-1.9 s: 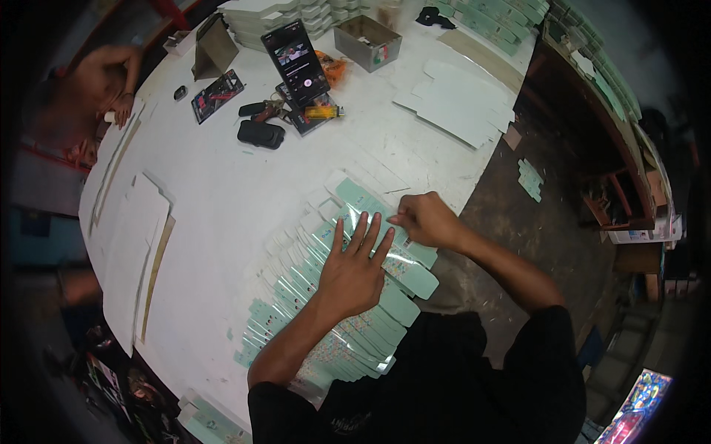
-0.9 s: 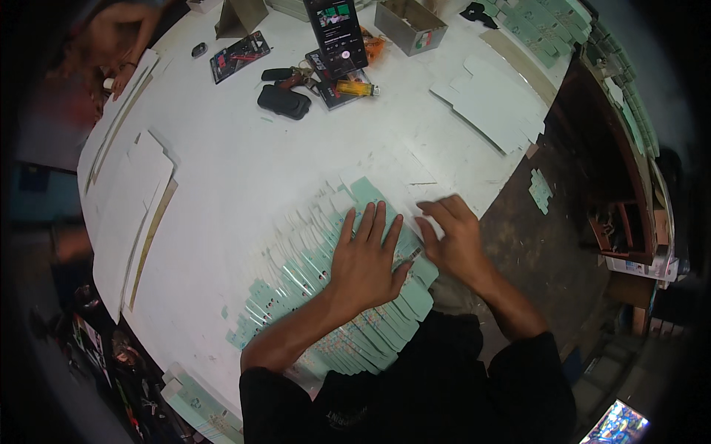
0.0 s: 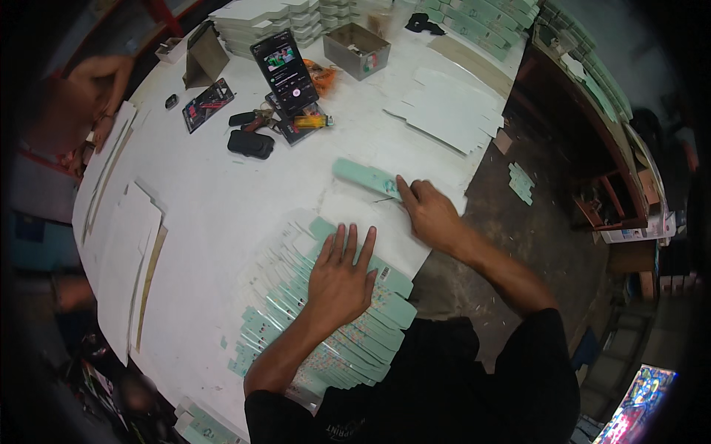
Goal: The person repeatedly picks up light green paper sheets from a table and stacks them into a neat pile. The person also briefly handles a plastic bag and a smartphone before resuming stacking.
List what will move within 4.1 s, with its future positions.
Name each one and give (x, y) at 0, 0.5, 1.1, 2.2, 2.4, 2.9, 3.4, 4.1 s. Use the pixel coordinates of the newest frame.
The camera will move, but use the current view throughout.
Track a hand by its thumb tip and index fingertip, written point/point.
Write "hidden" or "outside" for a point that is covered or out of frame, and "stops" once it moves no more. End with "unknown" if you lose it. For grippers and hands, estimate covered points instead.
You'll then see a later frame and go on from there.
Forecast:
light green carton sheet: (400, 186) (368, 250) hidden hidden hidden hidden hidden hidden
light green carton sheet: (447, 109) (441, 112) (374, 228) (377, 249) (377, 249) hidden hidden hidden
light green carton sheet: hidden hidden (449, 110) (449, 110) (414, 147) (382, 258) (375, 250) hidden
light green carton sheet: hidden hidden hidden hidden hidden (449, 110) (396, 172) (371, 253)
left hand: (373, 273)/(369, 234) (389, 284)/(382, 245) (377, 273)/(376, 232) (391, 295)/(384, 243) (387, 277)/(380, 243) (374, 286)/(385, 236) (391, 279)/(388, 251) (389, 280)/(389, 255)
right hand: (403, 210)/(399, 185) (445, 149)/(439, 122) (391, 221)/(385, 205) (415, 172)/(416, 165) (431, 163)/(422, 139) (391, 231)/(387, 227) (403, 179)/(398, 173) (403, 189)/(403, 183)

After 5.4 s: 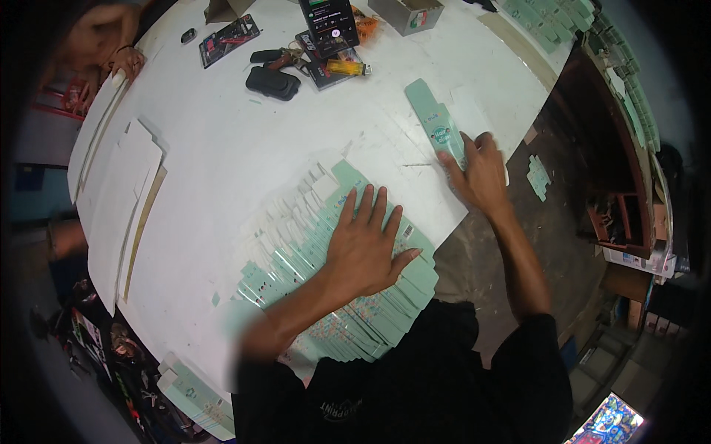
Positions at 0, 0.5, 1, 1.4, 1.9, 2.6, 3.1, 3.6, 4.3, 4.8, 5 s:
light green carton sheet: (458, 135) (456, 137) (412, 202) (385, 214) hidden hidden hidden hidden hidden hidden hidden
left hand: (409, 246)/(396, 207) (413, 244)/(400, 206) (402, 244)/(421, 192) (410, 251)/(394, 201) (395, 213)/(388, 191) (414, 184)/(395, 163) (418, 186)/(402, 165) (418, 186)/(401, 168) (419, 185)/(402, 170) (420, 187)/(402, 174) (414, 184)/(397, 170)
right hand: (446, 153)/(460, 135) (440, 148)/(444, 131) (431, 186)/(414, 164) (418, 244)/(412, 229) (383, 218)/(385, 170) (392, 246)/(392, 230) (386, 238)/(382, 215) (378, 231)/(375, 206) (381, 231)/(379, 203) stops

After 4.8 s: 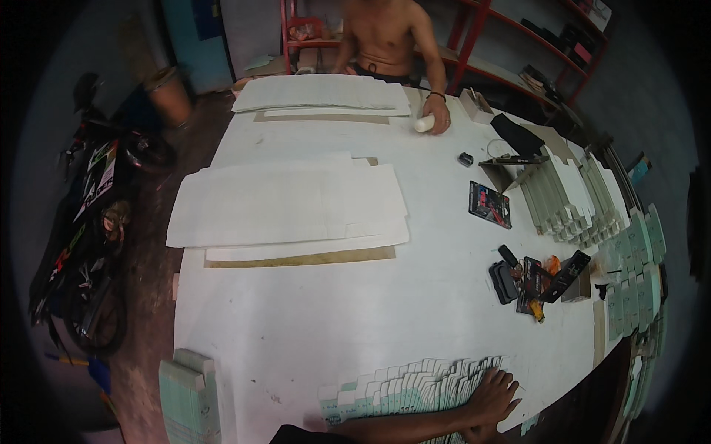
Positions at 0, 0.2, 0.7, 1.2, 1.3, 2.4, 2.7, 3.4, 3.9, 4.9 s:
left hand: (517, 399)/(510, 386) (518, 396)/(512, 382) (517, 398)/(511, 383) (516, 399)/(513, 383) (518, 400)/(514, 384) (526, 409)/(528, 393) (491, 437)/(507, 408) (442, 436)/(452, 408) (461, 430)/(458, 394) (363, 423)/(331, 394)
right hand: (465, 407)/(473, 388) (464, 410)/(473, 390) (457, 422)/(468, 402) (461, 422)/(473, 399) (460, 426)/(473, 401) (450, 415)/(473, 386) (453, 404)/(483, 376) (448, 409)/(484, 377) (446, 408)/(484, 375) (455, 398)/(491, 366)

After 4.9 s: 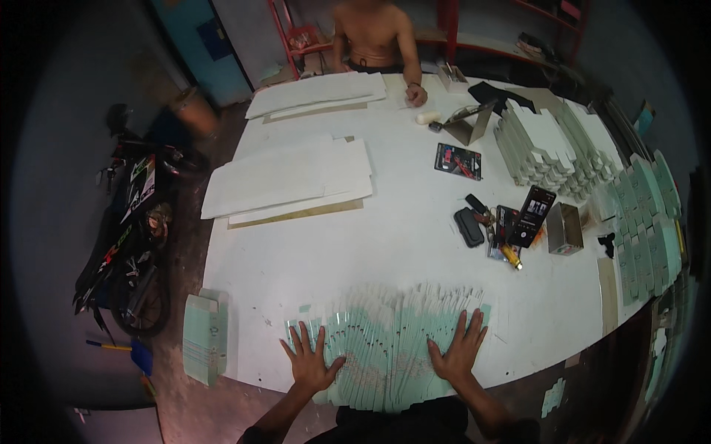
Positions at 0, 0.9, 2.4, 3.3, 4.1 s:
bunch of light green carton sheets: (386, 350) (412, 339) (391, 317) (408, 357) (408, 358)
left hand: (343, 358)/(318, 327) (390, 339)/(367, 328) (395, 345)/(381, 303) (413, 370)/(421, 343) (413, 374)/(420, 347)
right hand: (430, 342)/(465, 312) (427, 342)/(462, 311) (410, 344)/(435, 313) (417, 363)/(429, 332) (413, 370)/(429, 334)

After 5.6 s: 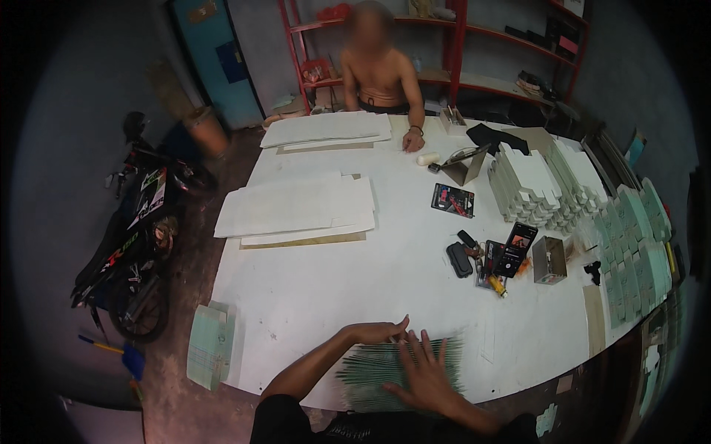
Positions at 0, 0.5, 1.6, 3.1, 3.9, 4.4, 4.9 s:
left hand: (407, 317)/(409, 340) (404, 313)/(415, 337) (401, 317)/(410, 334) (344, 344)/(359, 329) (347, 312)/(366, 328) (344, 353)/(364, 341) (346, 364)/(360, 350)
right hand: (380, 391)/(397, 345) (373, 395)/(380, 354) (379, 387)/(403, 340) (465, 352)/(453, 332) (463, 339)/(446, 333) (475, 368)/(459, 343) (471, 388)/(463, 354)

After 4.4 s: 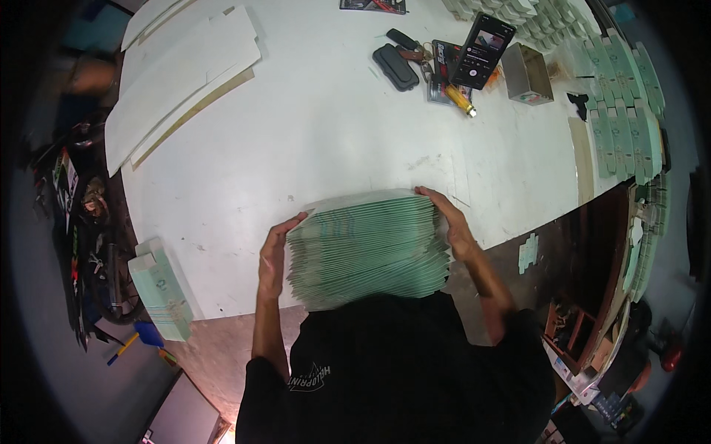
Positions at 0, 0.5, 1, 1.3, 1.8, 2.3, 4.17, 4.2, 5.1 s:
bunch of light green carton sheets: (367, 249) (367, 254) (372, 259) (362, 257) (364, 251) (367, 263) (359, 232) (359, 231) (411, 226)
left hand: (264, 251)/(292, 213) (272, 265)/(293, 225) (288, 293)/(299, 237) (282, 275)/(288, 225) (278, 277)/(286, 222) (289, 286)/(298, 248) (343, 263)/(331, 214) (348, 260)/(333, 213) (399, 281)/(372, 246)
right hand: (448, 227)/(419, 184) (447, 257)/(427, 200) (447, 287)/(435, 223) (443, 276)/(429, 211) (439, 252)/(429, 195) (441, 291)/(431, 227) (401, 244)/(399, 204) (402, 243)/(399, 204) (413, 261)/(408, 216)

